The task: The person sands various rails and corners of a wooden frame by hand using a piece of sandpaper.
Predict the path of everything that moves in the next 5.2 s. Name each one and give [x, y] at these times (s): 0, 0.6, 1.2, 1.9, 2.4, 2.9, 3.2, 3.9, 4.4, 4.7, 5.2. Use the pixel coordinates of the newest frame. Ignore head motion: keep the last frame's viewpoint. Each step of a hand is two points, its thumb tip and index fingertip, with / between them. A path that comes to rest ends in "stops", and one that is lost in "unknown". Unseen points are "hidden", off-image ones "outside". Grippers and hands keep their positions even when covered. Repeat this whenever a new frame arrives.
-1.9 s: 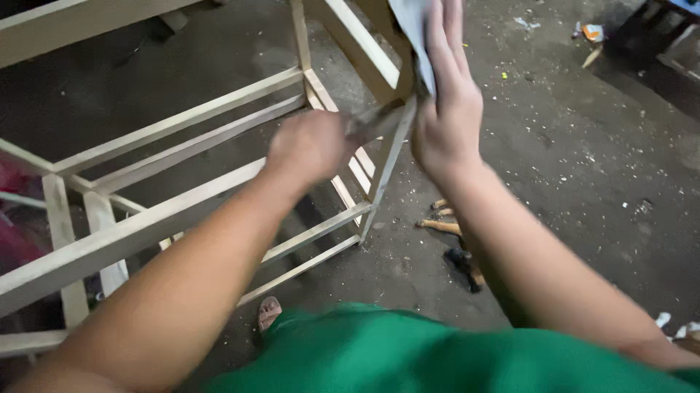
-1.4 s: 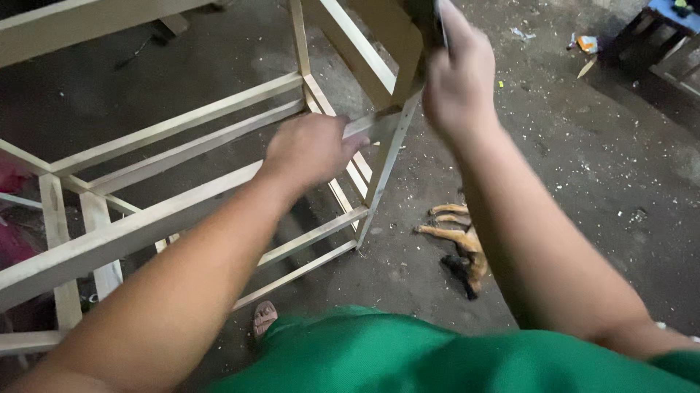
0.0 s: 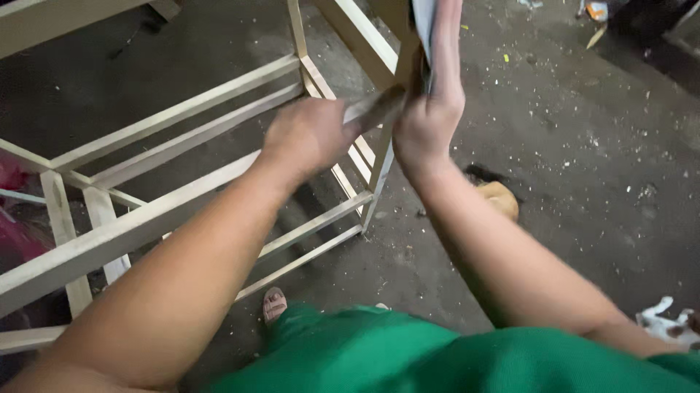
gray sandpaper sheet: [423, 38] [408, 123] [434, 66] [400, 162] [405, 145] [420, 121] [405, 155] [423, 116] [405, 157] [429, 99] [406, 147]
right hand: [420, 67]/[441, 21] [405, 134]/[413, 90] [415, 100]/[408, 88] [401, 143]/[391, 157] [401, 142]/[389, 145] [423, 120]/[408, 119] [416, 129]/[401, 130] [414, 124]/[398, 129] [405, 141]/[395, 147] [418, 116]/[401, 121] [405, 138]/[391, 150]

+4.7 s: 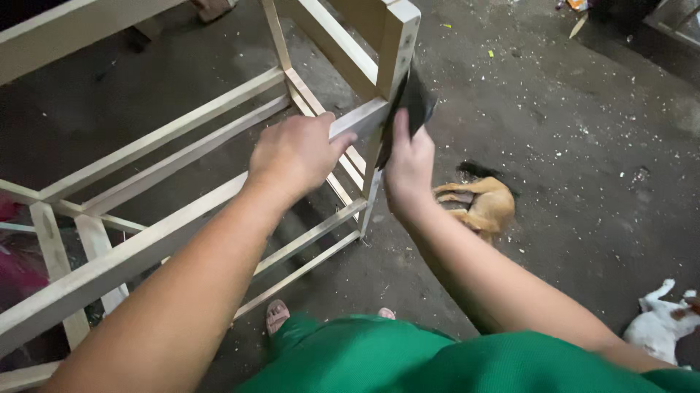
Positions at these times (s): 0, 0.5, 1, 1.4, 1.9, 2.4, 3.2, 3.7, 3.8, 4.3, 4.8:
gray sandpaper sheet: [409, 106] [391, 153] [390, 156] [391, 156] [398, 137] [411, 89] [396, 148] [368, 149] [366, 140] [337, 204] [306, 134]
light wooden frame: [213, 200] [211, 199] [211, 202] [208, 201] [205, 198] [207, 200] [208, 202] [204, 204] [206, 202] [195, 211] [195, 211]
left hand: [353, 134]/[328, 131] [351, 134]/[327, 130] [350, 133]/[325, 128] [351, 133]/[327, 129] [350, 134]/[324, 130] [349, 135]/[323, 131] [349, 136]/[324, 134] [347, 136]/[322, 132] [349, 135]/[325, 130] [352, 129]/[324, 115] [272, 108]/[320, 92]
right hand: [400, 123]/[384, 128] [389, 145]/[377, 157] [389, 140]/[378, 143] [389, 139]/[377, 141] [392, 128]/[377, 132] [402, 102]/[381, 101] [392, 132]/[376, 145] [377, 137]/[368, 140] [370, 133]/[356, 131] [359, 203]/[352, 196] [332, 103]/[331, 73]

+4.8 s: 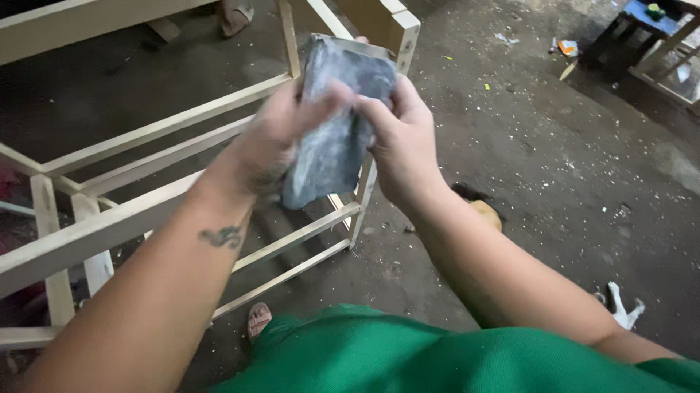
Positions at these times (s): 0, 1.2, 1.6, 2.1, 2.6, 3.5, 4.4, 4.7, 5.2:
gray sandpaper sheet: [337, 122] [185, 206] [140, 221] [74, 250] [81, 237] outside [161, 211] outside outside
light wooden frame: [186, 194] [187, 193] [161, 204] [167, 199] [154, 197] [155, 198] [163, 202] [164, 195] [156, 196]
left hand: [322, 89]/[355, 86] [217, 207]/[220, 159] [207, 225]/[171, 163] [114, 236]/[124, 199] [125, 229]/[131, 190] [63, 262]/[34, 223] [189, 205]/[187, 157] [48, 253]/[47, 217] [30, 259]/[34, 215]
right hand: [359, 100]/[361, 76] [283, 84]/[311, 109] [270, 86]/[301, 116] [273, 98]/[312, 117] [276, 96]/[314, 116] [278, 93]/[314, 114] [268, 100]/[307, 115] [273, 97]/[317, 122] [269, 99]/[306, 110]

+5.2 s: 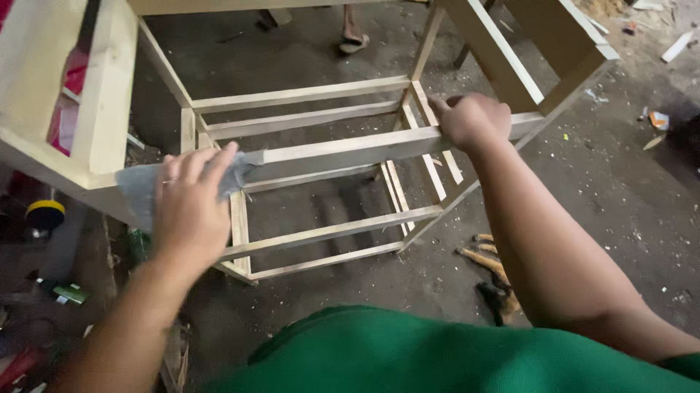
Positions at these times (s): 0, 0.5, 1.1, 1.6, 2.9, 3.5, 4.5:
gray sandpaper sheet: [175, 186] [179, 189] [184, 178] [211, 176] [271, 168] [214, 172] [234, 170]
left hand: [239, 176]/[252, 143] [236, 176]/[259, 146] [240, 175]/[261, 141] [262, 169]/[269, 134] [298, 169]/[315, 133] [266, 176]/[270, 142] [292, 179]/[286, 140]
right hand: [428, 101]/[447, 117] [431, 98]/[450, 117] [431, 103]/[453, 131] [432, 101]/[447, 118] [431, 100]/[451, 122] [431, 101]/[452, 128] [433, 101]/[453, 119]

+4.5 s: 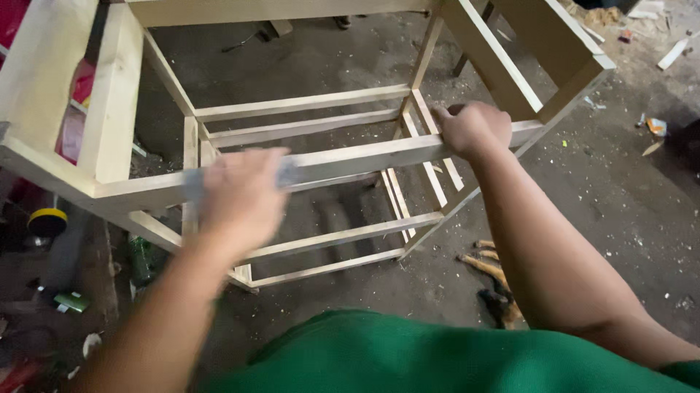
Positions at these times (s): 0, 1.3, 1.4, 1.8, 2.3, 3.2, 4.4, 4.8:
gray sandpaper sheet: [235, 182] [257, 179] [305, 173] [282, 152] [324, 144] [348, 131] [343, 95] [410, 29]
left hand: [292, 190]/[286, 152] [304, 188]/[292, 153] [347, 182]/[334, 149] [288, 159]/[281, 171] [328, 136]/[312, 158] [353, 129]/[329, 147] [323, 67]/[320, 66] [321, 123]/[299, 123]
right hand: [430, 110]/[450, 127] [428, 105]/[450, 122] [429, 106]/[450, 123] [428, 109]/[452, 124] [429, 108]/[452, 127] [428, 106]/[444, 120] [412, 74]/[411, 72] [433, 65]/[420, 30]

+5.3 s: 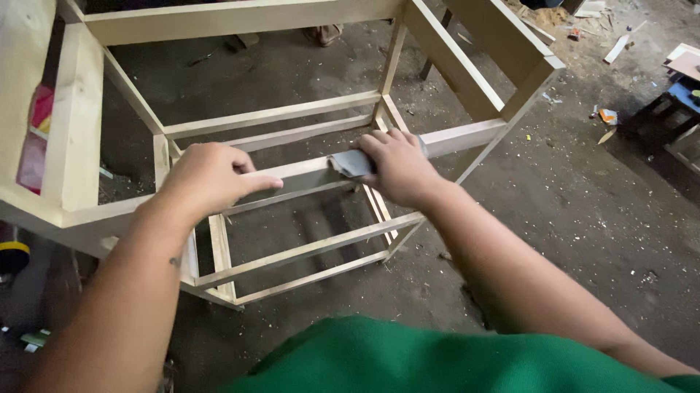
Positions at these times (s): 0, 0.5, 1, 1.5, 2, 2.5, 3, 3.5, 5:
gray sandpaper sheet: [363, 162] [407, 155] [413, 149] [445, 146] [486, 86] [494, 96] [386, 119] [485, 87] [497, 167]
light wooden frame: [312, 175] [314, 175] [311, 177] [303, 183] [308, 162] [327, 150] [305, 149] [376, 115] [393, 90]
left hand: [277, 186]/[248, 189] [265, 164]/[224, 205] [122, 143]/[114, 135] [15, 163]/[34, 137] [117, 140]/[55, 92] [140, 97]/[82, 34] [242, 69]/[202, 10] [342, 142]/[266, 50] [361, 147]/[340, 65]
right hand: [364, 172]/[364, 148] [391, 169]/[393, 148] [390, 162]/[403, 137] [429, 161]/[437, 130] [484, 100]/[484, 86] [495, 109]/[495, 96] [387, 138]/[386, 114] [483, 99]/[484, 88] [542, 156]/[518, 154]

